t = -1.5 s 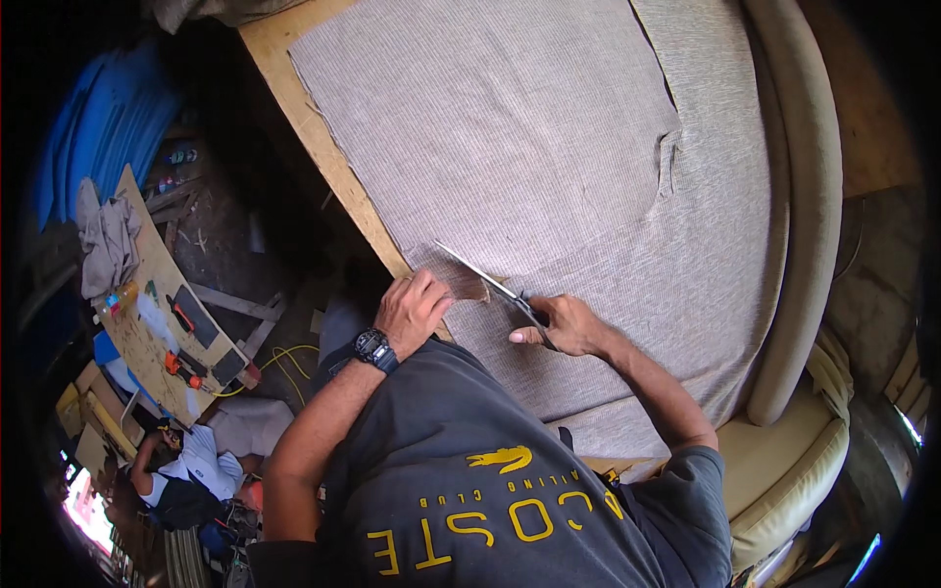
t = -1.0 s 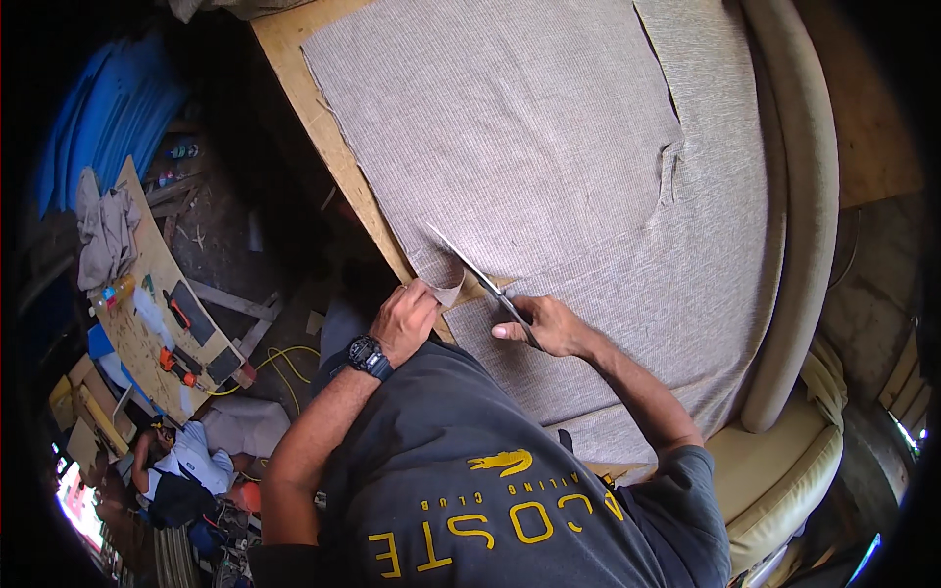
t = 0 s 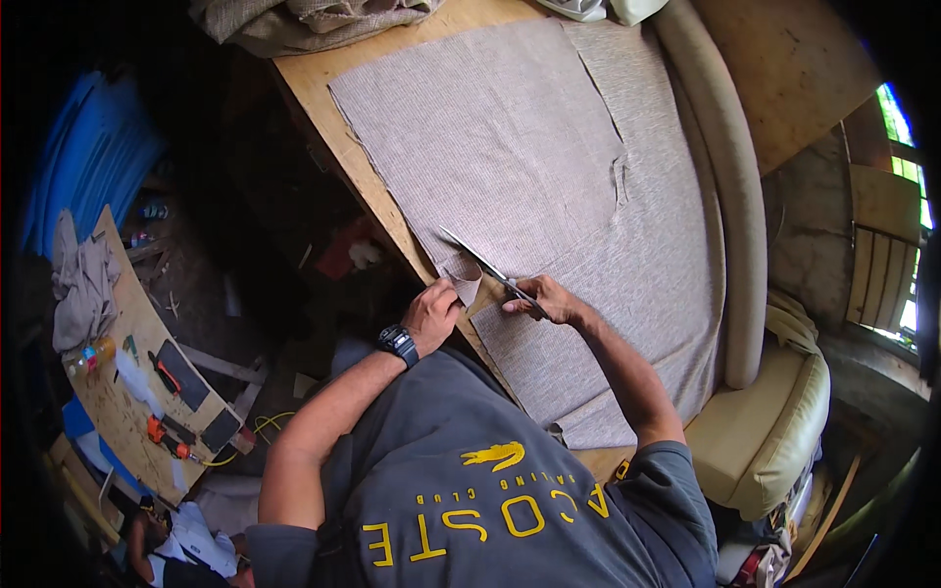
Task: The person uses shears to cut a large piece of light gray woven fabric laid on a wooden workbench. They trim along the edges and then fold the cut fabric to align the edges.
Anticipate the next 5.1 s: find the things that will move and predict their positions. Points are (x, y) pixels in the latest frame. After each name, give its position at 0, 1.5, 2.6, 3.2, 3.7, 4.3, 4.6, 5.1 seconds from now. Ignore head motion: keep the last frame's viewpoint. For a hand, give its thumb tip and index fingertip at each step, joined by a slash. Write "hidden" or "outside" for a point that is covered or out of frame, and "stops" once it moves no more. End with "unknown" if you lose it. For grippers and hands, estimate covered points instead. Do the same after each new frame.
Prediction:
metal shears with black handles: (503, 281) (483, 250) (465, 304) (458, 308) (447, 295) (440, 278) (430, 265) (422, 255)
small gray fabric scrap: (462, 279) (450, 297) hidden hidden hidden hidden hidden hidden
thin fabric edge strip: hidden hidden hidden (413, 261) (412, 261) (404, 253) (397, 254) (385, 221)
left hand: (456, 304)/(452, 302) (449, 331)/(446, 329) (416, 271)/(419, 277) (420, 268)/(419, 275) (414, 272)/(410, 277) (408, 278)/(402, 280) (400, 281)/(395, 283) (354, 237)/(353, 233)
right hand: (505, 308)/(519, 312) (525, 259)/(539, 229) (477, 340)/(489, 346) (456, 340)/(475, 344) (446, 325)/(470, 336) (436, 309)/(462, 320) (424, 291)/(450, 306) (424, 290)/(439, 308)

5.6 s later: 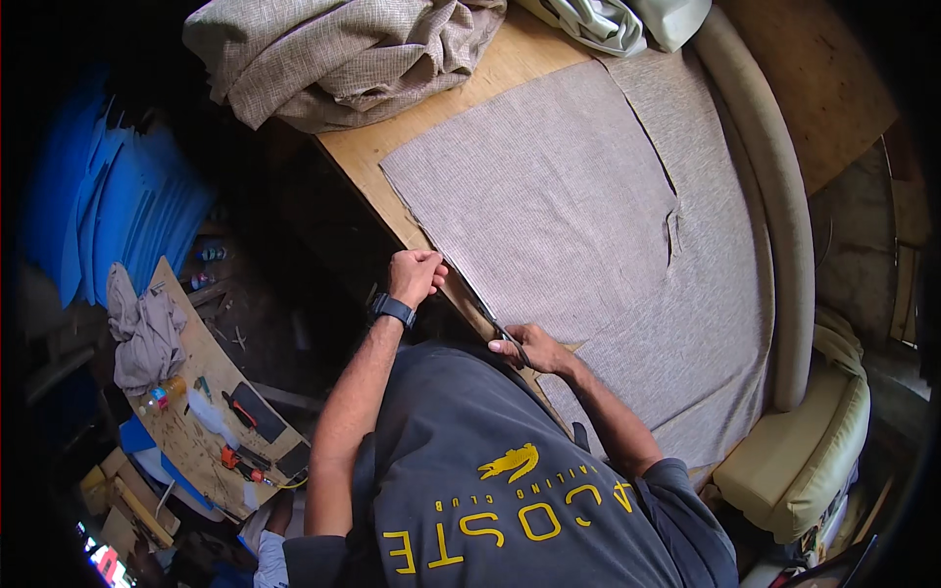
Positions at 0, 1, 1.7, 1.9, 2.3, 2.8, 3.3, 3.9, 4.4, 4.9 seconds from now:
metal shears with black handles: (487, 313) (476, 299) (467, 283) (464, 280) (453, 267) (448, 258) (450, 263) (445, 251) (440, 244) (429, 230)
thin fabric edge strip: (440, 257) hidden (436, 256) (434, 255) (433, 255) (417, 230) (410, 218) (407, 210) (410, 215) (413, 219)
left hand: (438, 254)/(441, 262) (440, 259)/(441, 267) (437, 264)/(438, 270) (437, 264)/(438, 270) (434, 268)/(435, 272) (409, 236)/(413, 241) (405, 213)/(410, 220) stops
right hand: (490, 345)/(509, 357) (475, 334)/(497, 339) (464, 315)/(486, 327) (460, 307)/(483, 321) (450, 292)/(471, 306) (454, 286)/(472, 304) (460, 299)/(479, 319) (447, 282)/(475, 300) (436, 273)/(464, 289) (427, 254)/(451, 272)

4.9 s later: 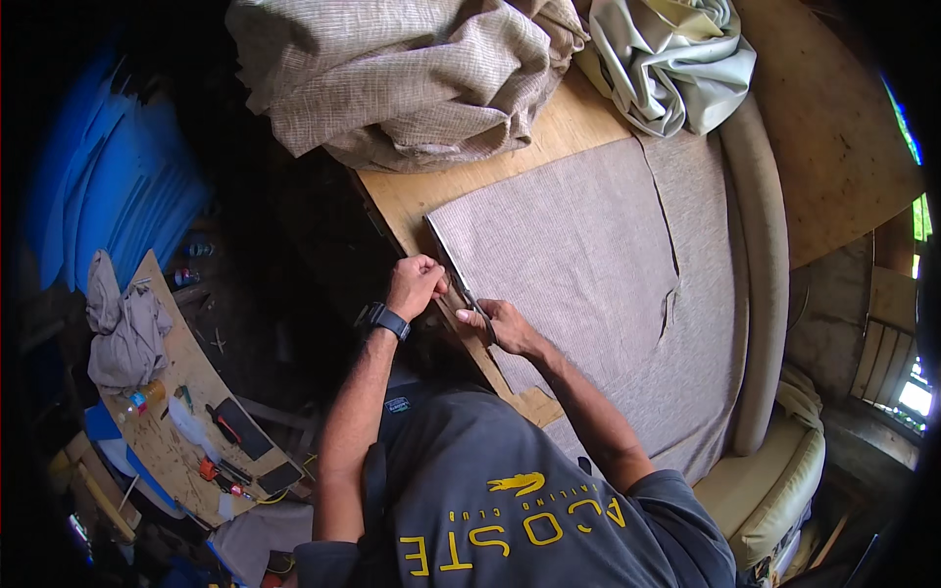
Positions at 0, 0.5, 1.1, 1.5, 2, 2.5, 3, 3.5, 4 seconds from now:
metal shears with black handles: (468, 295) (462, 283) (587, 419) (602, 437) (609, 449) stops
pinkish-gray fabric template panel: (562, 268) (562, 268) (562, 268) (565, 261) (611, 337) (654, 402) (591, 328) stops
light gray fabric panel: hidden hidden hidden hidden (588, 283) (557, 268) (658, 449) outside outside
left hand: (441, 266)/(443, 274) (441, 266)/(443, 273) (452, 202)/(451, 190) (469, 189)/(464, 184) (558, 406)/(564, 399) (487, 187)/(483, 166) (616, 430)/(621, 415) (587, 584)/(601, 578) (586, 548)/(591, 541)
right hand: (460, 315)/(474, 330) (454, 310)/(471, 324) (558, 425)/(562, 435) (569, 442)/(583, 451) (592, 398)/(585, 384) (678, 432)/(669, 433) (583, 470)/(636, 461) outside outside

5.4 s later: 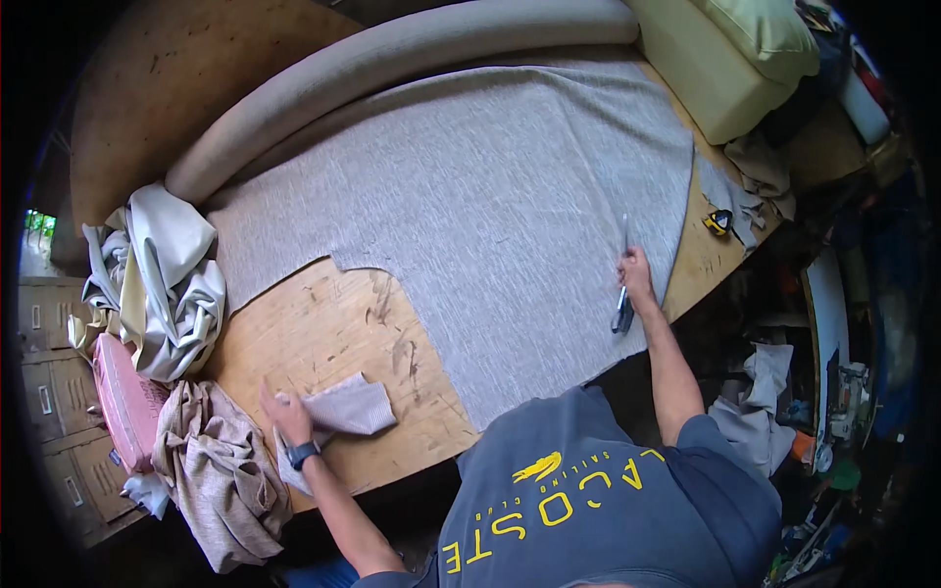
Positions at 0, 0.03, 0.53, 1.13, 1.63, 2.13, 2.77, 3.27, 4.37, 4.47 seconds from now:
metal shears with black handles: (625, 287) (624, 280) (603, 226) (680, 269) (703, 395) (669, 392) (723, 240) (725, 211) (731, 218) (731, 218)
pinkish-gray fabric template panel: (346, 410) (346, 410) (346, 410) (346, 410) (346, 410) (346, 410) hidden hidden (317, 454) (320, 483)
roll of light gray woven fabric: (470, 184) (470, 184) (459, 184) (441, 193) (513, 298) (530, 281) (546, 205) (440, 219) stops
left hand: (289, 402)/(265, 389) (291, 382)/(267, 368) (302, 262)/(301, 248) (325, 291)/(320, 277) (387, 437)/(383, 423) (360, 367)/(335, 343) (294, 122)/(278, 111) (452, 355)/(426, 339) (307, 484)/(297, 479) (293, 524)/(286, 515)
right hand: (606, 261)/(617, 254) (604, 252)/(622, 243) (594, 236)/(612, 245) (669, 271)/(679, 280) (693, 393)/(696, 393) (661, 400)/(671, 409) (713, 248)/(715, 258) (707, 217)/(723, 224) (489, 352)/(481, 330) (464, 366)/(456, 347)

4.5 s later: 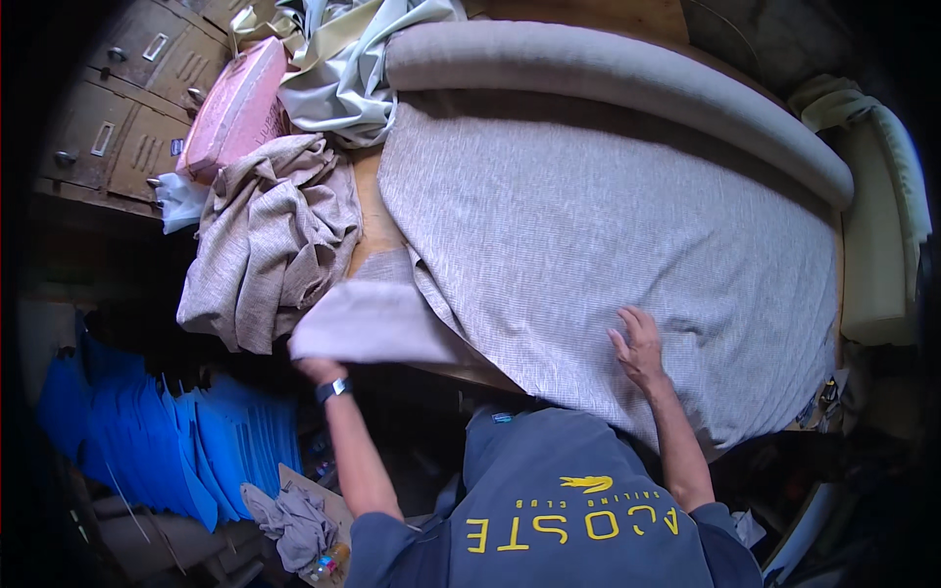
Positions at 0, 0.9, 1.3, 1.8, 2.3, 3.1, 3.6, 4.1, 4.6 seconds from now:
pinkish-gray fabric template panel: (375, 320) (272, 423) (358, 253) (424, 216) (424, 216) (574, 247) (566, 249) (562, 254) (466, 265)
roll of light gray woven fabric: (603, 213) (591, 227) (617, 228) stops
left hand: (306, 333)/(306, 321) (169, 386)/(181, 358) (306, 253)/(324, 247) (396, 306)/(381, 304) (389, 295)/(378, 300) (427, 192)/(428, 179) (415, 163)/(402, 146) (449, 271)/(446, 260) (287, 248)/(285, 240)
right hand: (614, 331)/(622, 312) (419, 386)/(415, 370) (613, 303)/(638, 282) (644, 363)/(675, 355) (647, 290)/(675, 282) (672, 280)/(675, 280) (664, 286)/(675, 279) (623, 333)/(651, 307) (516, 388)/(518, 375)

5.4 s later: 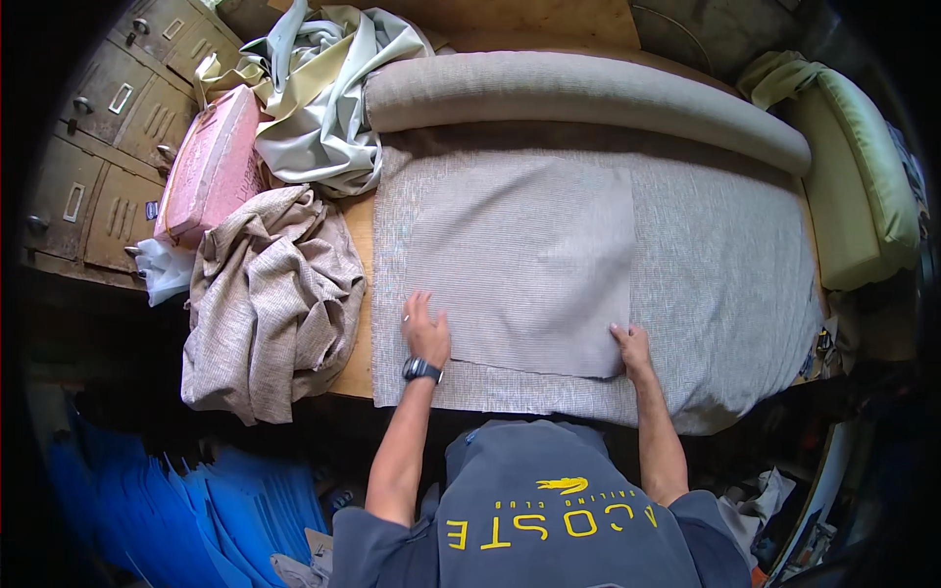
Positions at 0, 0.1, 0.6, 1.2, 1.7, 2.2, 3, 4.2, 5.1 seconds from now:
pinkish-gray fabric template panel: (522, 272) (524, 272) (571, 341) (693, 328) (469, 379) (474, 258) (464, 270) (475, 311) (486, 295)
left hand: (443, 313)/(428, 294) (441, 324)/(426, 306) (681, 259)/(674, 248) (590, 363)/(603, 297) (361, 381)/(351, 367) (397, 245)/(385, 256) (389, 352)/(374, 350) (388, 379)/(380, 384) (386, 323)/(383, 333)
right hand: (612, 326)/(611, 325) (618, 325)/(614, 327) (705, 385)/(710, 284) (611, 360)/(623, 332) (623, 440)/(610, 426) (592, 195)/(601, 205) (562, 250)/(587, 255) (599, 318)/(608, 319) (595, 242)/(600, 246)

